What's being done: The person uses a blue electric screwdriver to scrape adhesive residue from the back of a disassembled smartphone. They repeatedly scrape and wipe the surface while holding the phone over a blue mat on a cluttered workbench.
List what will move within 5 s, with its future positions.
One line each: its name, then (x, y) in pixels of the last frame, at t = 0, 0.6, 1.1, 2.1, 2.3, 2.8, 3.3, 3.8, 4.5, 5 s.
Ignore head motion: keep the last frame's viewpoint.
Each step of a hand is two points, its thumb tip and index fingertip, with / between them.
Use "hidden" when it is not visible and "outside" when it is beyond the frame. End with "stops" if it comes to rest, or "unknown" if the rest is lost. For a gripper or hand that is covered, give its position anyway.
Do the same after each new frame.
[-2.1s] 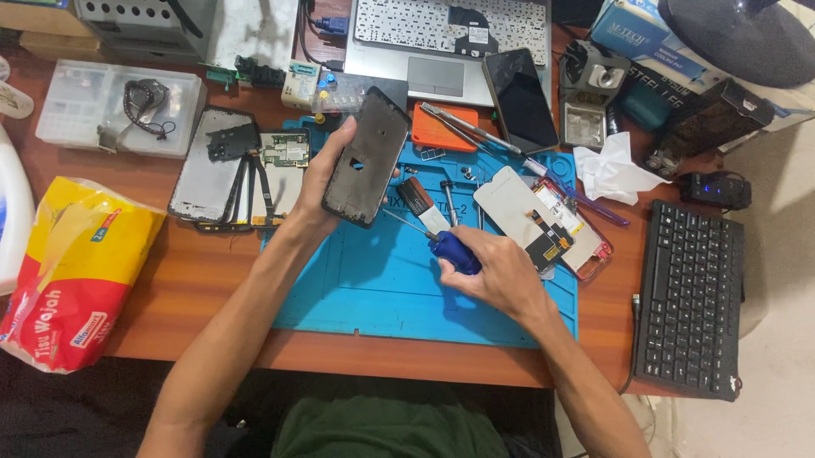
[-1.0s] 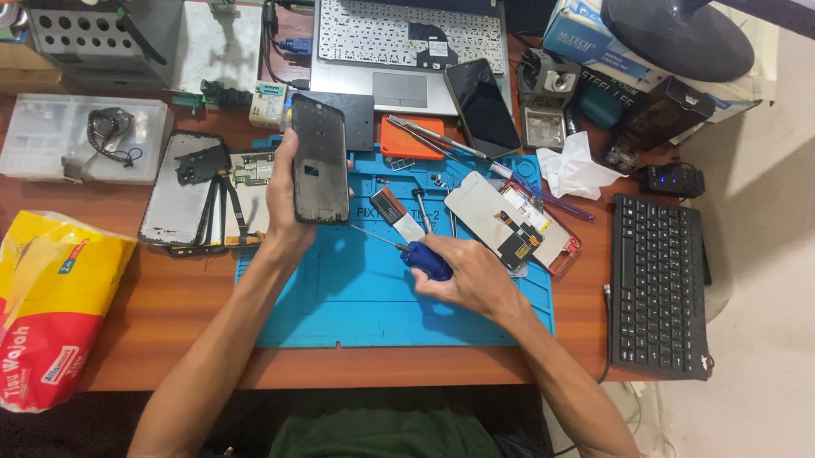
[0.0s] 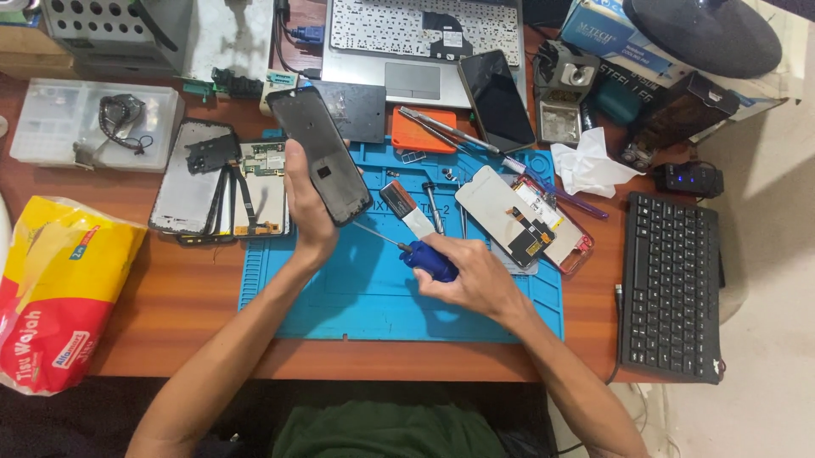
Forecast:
dark smartphone frame: (322, 155) (297, 156) (338, 162) (395, 240) (384, 223) (355, 203) (350, 202) stops
blue electric screwdriver: (429, 261) (426, 266) (447, 267) (457, 256) (467, 238) (476, 228) (466, 236) (459, 240) stops
left hand: (284, 156)/(338, 135) (279, 179)/(278, 132) (391, 203)/(280, 135) (413, 177)/(444, 195) (385, 165)/(423, 187) (358, 139)/(392, 185) (359, 131)/(388, 181) (358, 136)/(380, 183) stops
right hand: (415, 273)/(417, 251) (410, 278)/(413, 264) (438, 262)/(424, 261) (446, 251)/(429, 243) (455, 239)/(448, 225) (453, 235)/(469, 213) (443, 245)/(456, 222) (437, 248)/(452, 226) stops

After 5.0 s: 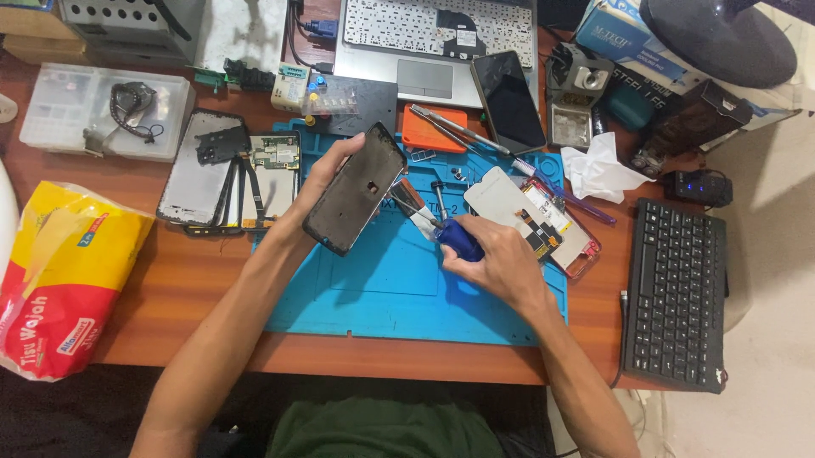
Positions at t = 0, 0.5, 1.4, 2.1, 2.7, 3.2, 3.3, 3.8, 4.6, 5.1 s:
dark smartphone frame: (355, 190) (354, 190) (353, 189) (352, 183) (355, 159) (370, 165) (368, 166) (362, 162) (355, 148) (348, 146)
blue electric screwdriver: (458, 240) (458, 242) (462, 238) (449, 249) (458, 236) (459, 238) (457, 239) (452, 247) (445, 255) (443, 254)
left hand: (366, 133)/(384, 171) (366, 130)/(388, 169) (359, 129)/(380, 177) (353, 123)/(379, 161) (329, 122)/(371, 134) (356, 132)/(388, 147) (357, 129)/(388, 144) (346, 122)/(381, 141) (326, 114)/(377, 128) (311, 121)/(363, 117)
right hand: (437, 247)/(452, 227) (435, 250)/(451, 229) (437, 243)/(455, 224) (427, 259)/(441, 234) (436, 242)/(453, 218) (436, 245)/(454, 224) (434, 246)/(452, 225) (430, 256)/(446, 232) (423, 268)/(437, 237) (426, 264)/(436, 236)

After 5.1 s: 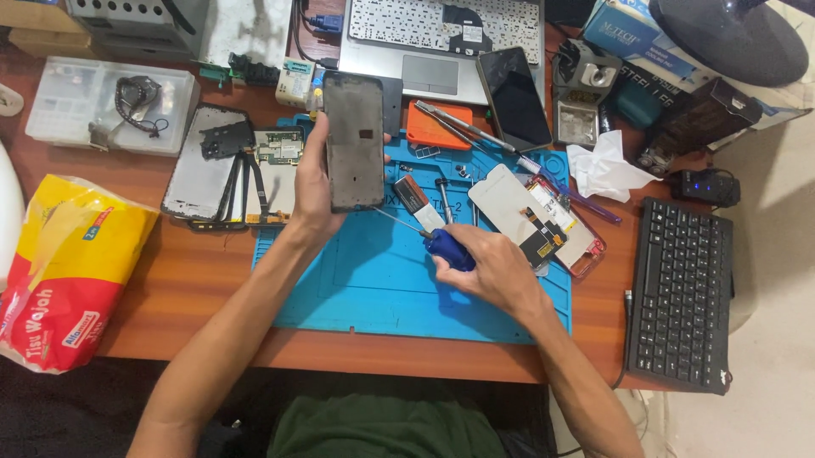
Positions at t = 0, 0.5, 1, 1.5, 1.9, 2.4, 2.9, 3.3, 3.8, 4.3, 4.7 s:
dark smartphone frame: (354, 141) (335, 141) (344, 142) (400, 216) (390, 204) (416, 169) (333, 125) (344, 128) (349, 133) stops
blue electric screwdriver: (448, 251) (448, 247) (446, 250) (485, 237) (479, 247) (471, 250) (460, 237) (457, 239) (451, 246) (447, 249) (442, 252)
left hand: (318, 116)/(370, 112) (295, 130)/(340, 104) (303, 129)/(350, 106) (408, 170)/(437, 174) (382, 136)/(423, 164) (415, 161)/(436, 158) (324, 119)/(369, 106) (315, 127)/(373, 105) (316, 127)/(384, 112) (317, 134)/(384, 116) (318, 139)/(382, 116)
right hand: (431, 260)/(441, 233) (434, 255)/(443, 232) (429, 259)/(439, 233) (470, 231)/(462, 206) (471, 228)/(455, 228) (463, 226)/(444, 225) (444, 246)/(455, 222) (437, 249)/(449, 223) (432, 253)/(445, 230) (429, 260)/(441, 231) (425, 265)/(434, 236)

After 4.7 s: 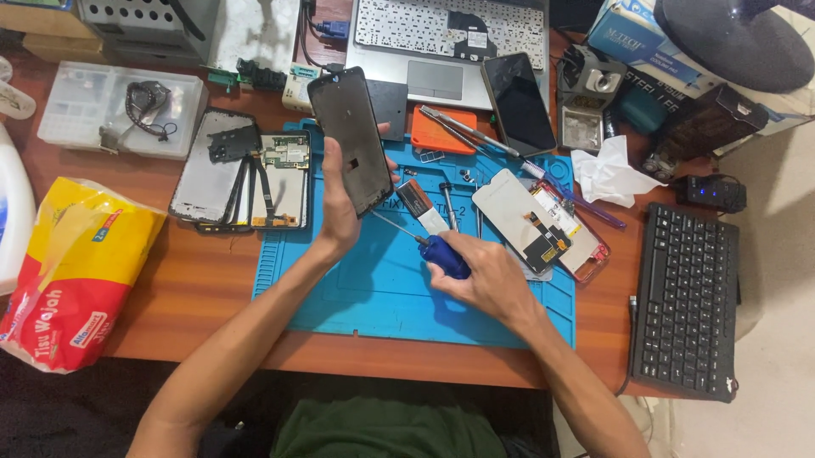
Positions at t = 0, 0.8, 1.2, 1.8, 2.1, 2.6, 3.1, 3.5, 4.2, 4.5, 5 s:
dark smartphone frame: (350, 141) (347, 141) (344, 141) (345, 142) (356, 145) (382, 173) stops
blue electric screwdriver: (444, 257) (442, 258) (439, 260) (441, 260) (446, 255) (481, 232) (474, 237) stops
left hand: (322, 144)/(386, 121) (319, 148)/(382, 121) (316, 149)/(379, 120) (318, 152)/(376, 120) (332, 139)/(389, 133) (376, 136)/(412, 167) stops
right hand: (428, 270)/(436, 241) (426, 268)/(435, 239) (423, 272)/(430, 243) (424, 270)/(431, 244) (430, 267)/(437, 239) (459, 237)/(477, 215) (451, 243)/(467, 221) stops

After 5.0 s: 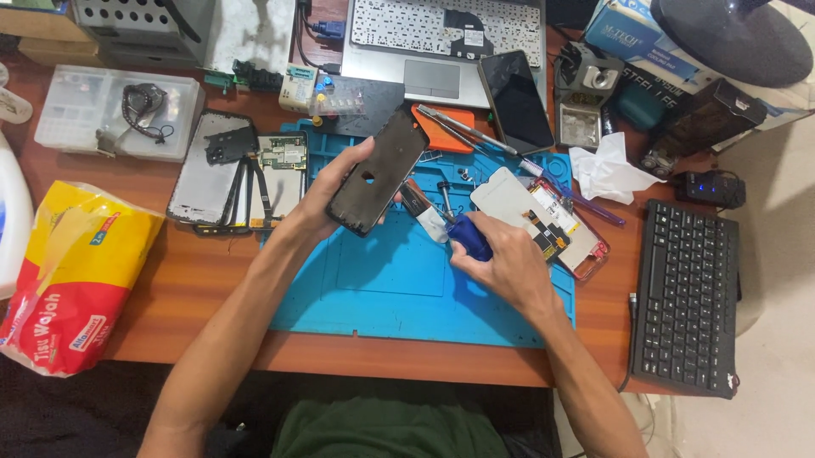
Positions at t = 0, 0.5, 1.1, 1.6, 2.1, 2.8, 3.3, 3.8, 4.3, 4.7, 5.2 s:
dark smartphone frame: (378, 170) (378, 171) (373, 161) (368, 155) stops
blue electric screwdriver: (469, 237) (468, 238) (454, 249) (454, 249) (452, 250) stops
left hand: (375, 131)/(406, 165) (376, 138)/(403, 161) (364, 131)/(395, 150) (357, 126)/(387, 148) stops
right hand: (444, 244)/(463, 222) (445, 245)/(462, 223) (433, 259)/(448, 232) (433, 261)/(445, 232) (432, 263)/(446, 233) (431, 262)/(443, 234) (433, 261)/(444, 235) (434, 260)/(446, 232) (433, 261)/(445, 232) (431, 264)/(443, 236) (431, 266)/(441, 240)

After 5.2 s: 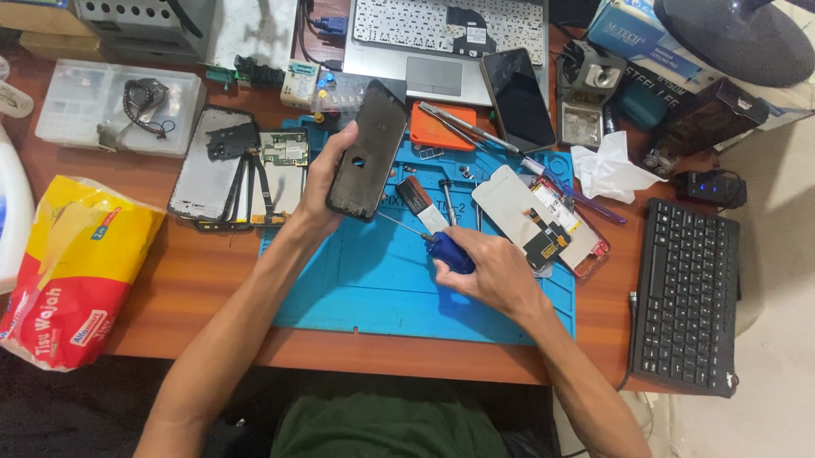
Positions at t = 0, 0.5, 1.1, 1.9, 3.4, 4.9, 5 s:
dark smartphone frame: (367, 151) (368, 154) (367, 153) (387, 181) (358, 135) (366, 139) (367, 142)
blue electric screwdriver: (450, 252) (452, 252) (452, 254) (486, 242) (464, 243) stops
left hand: (355, 120)/(385, 147) (355, 121)/(388, 147) (353, 121)/(384, 148) (375, 136)/(417, 175) (321, 120)/(383, 122) (309, 123)/(400, 132) (306, 122)/(397, 138)
right hand: (431, 263)/(442, 237) (434, 261)/(447, 233) (433, 264)/(443, 238) (471, 233)/(463, 219) (446, 255)/(455, 227) (442, 255)/(447, 225) (441, 256)/(447, 224)

